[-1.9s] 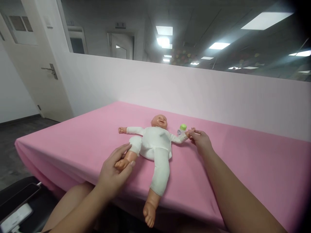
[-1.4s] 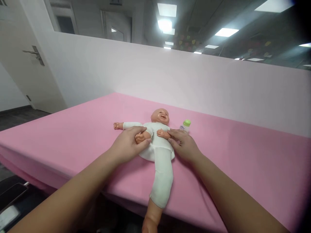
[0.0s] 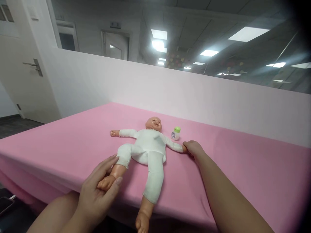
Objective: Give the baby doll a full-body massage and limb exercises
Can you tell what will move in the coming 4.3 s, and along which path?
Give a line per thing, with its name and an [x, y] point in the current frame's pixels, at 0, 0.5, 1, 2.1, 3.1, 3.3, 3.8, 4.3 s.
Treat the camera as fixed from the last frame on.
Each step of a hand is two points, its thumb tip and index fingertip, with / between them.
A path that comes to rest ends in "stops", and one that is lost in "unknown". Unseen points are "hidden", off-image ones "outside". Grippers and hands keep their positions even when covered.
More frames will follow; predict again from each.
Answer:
left hand: [120, 176]/[118, 158] [132, 157]/[130, 142] [146, 146]/[144, 134] [118, 196]/[117, 167] [121, 136]/[122, 125] [119, 137]/[118, 130] [128, 126]/[128, 120] [145, 136]/[152, 131]

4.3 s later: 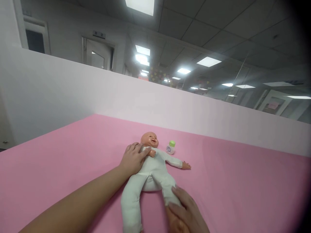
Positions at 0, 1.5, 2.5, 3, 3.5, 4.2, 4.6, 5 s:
baby doll with white cloth body: [153, 166] [149, 168] [148, 167] [147, 167] [149, 168] [150, 172] [148, 169] [148, 168]
left hand: [144, 156]/[151, 149] [126, 145]/[125, 145] [144, 156]/[148, 150] [141, 150]/[142, 143] [128, 143]/[127, 145] [147, 155]/[149, 147] [147, 156]/[150, 148] [142, 151]/[143, 145]
right hand: [172, 221]/[167, 202] outside [152, 176]/[155, 162] [153, 179]/[155, 166] outside/[173, 232] [167, 215]/[166, 198] [155, 194]/[153, 182] [156, 190]/[155, 177]

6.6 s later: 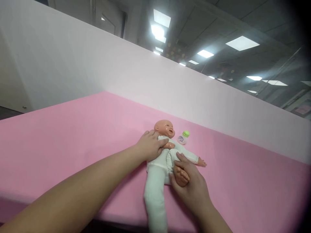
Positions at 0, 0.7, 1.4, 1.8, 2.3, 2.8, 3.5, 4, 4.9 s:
left hand: [164, 147]/[168, 141] [156, 134]/[156, 128] [151, 127]/[150, 125] [164, 145]/[167, 138] [163, 145]/[167, 139] [150, 127]/[149, 127] [145, 123]/[143, 127] [163, 142]/[164, 134] [153, 129]/[150, 131]
right hand: [174, 173]/[175, 164] [190, 194]/[191, 179] outside/[188, 222] [194, 208]/[199, 184] [171, 170]/[171, 157] [175, 169]/[176, 157] outside [188, 194]/[190, 182] [176, 178]/[178, 166]

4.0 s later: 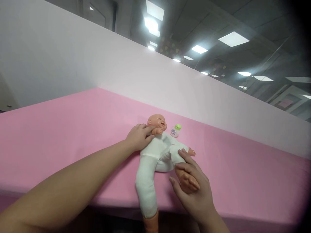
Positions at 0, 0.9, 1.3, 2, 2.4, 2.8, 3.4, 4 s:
left hand: [155, 135]/[156, 128] [145, 123]/[143, 125] [138, 120]/[135, 126] [148, 129]/[147, 126] [151, 135]/[155, 129] [152, 135]/[155, 130] [151, 133]/[152, 127] [128, 118]/[122, 112]
right hand: [174, 177]/[176, 167] [165, 165]/[167, 155] [184, 217]/[184, 201] [184, 194]/[186, 180] [163, 161]/[164, 153] [162, 160]/[163, 153] [173, 176]/[175, 165] [183, 229]/[185, 201]

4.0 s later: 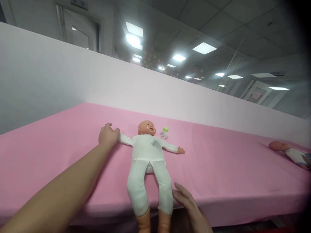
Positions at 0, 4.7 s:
baby doll with white cloth body: [148, 151] [147, 136]
left hand: [117, 128]/[111, 124] [145, 147]/[144, 133]
right hand: [173, 219]/[174, 194] [145, 148]/[148, 134]

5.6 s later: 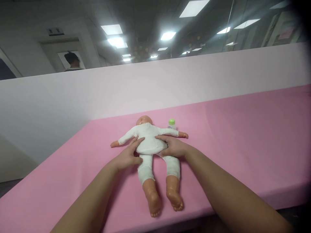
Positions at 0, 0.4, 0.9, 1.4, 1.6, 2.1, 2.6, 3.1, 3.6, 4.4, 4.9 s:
baby doll with white cloth body: [150, 140] [149, 139] [147, 141] [150, 139] [150, 141] [151, 146] [151, 147] [151, 149] stops
left hand: [142, 160]/[144, 138] [151, 153]/[150, 147] [149, 153]/[148, 160] [147, 147]/[151, 144] [148, 147]/[148, 155] [147, 150]/[150, 149] [148, 151]/[152, 148] [149, 154]/[151, 142] [150, 155]/[148, 138] [149, 148]/[146, 137] [148, 148]/[140, 134]
right hand: [161, 155]/[156, 137] [157, 145]/[156, 148] [155, 153]/[157, 157] [155, 146]/[154, 145] [155, 149]/[158, 153] [155, 151]/[157, 150] [154, 149]/[153, 149] [156, 148]/[151, 143] [153, 149]/[151, 138] [153, 146]/[152, 137] [153, 145]/[156, 132]

